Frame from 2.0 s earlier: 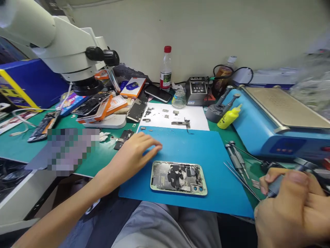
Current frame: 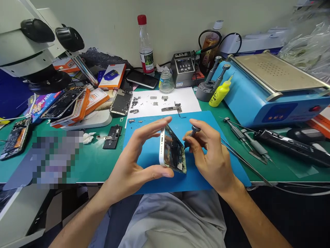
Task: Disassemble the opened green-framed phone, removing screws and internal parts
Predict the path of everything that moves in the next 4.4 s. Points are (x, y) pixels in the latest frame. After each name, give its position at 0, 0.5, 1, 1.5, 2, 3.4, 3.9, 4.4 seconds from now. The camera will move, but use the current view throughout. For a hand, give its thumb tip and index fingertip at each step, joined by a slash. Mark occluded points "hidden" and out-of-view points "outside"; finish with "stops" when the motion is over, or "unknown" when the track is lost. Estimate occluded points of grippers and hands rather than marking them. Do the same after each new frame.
opened green-framed phone: (173, 149) (175, 150) (174, 149) (175, 148) (178, 147) (164, 163) (168, 163) (161, 163)
gray precision screwdriver: (191, 136) (191, 136) (180, 139) hidden hidden (190, 142) (188, 144) (208, 132)
left hand: (175, 175)/(168, 122) (179, 176)/(170, 123) (181, 175)/(173, 122) (179, 175)/(172, 122) (177, 174)/(170, 122) (164, 160)/(163, 152) (171, 156)/(168, 157) (140, 123)/(141, 125)
right hand: (187, 139)/(189, 118) (187, 140)/(190, 118) (183, 143)/(175, 130) (182, 141)/(174, 128) (182, 142)/(173, 128) (189, 147)/(191, 125) (187, 149)/(189, 129) (203, 133)/(212, 116)

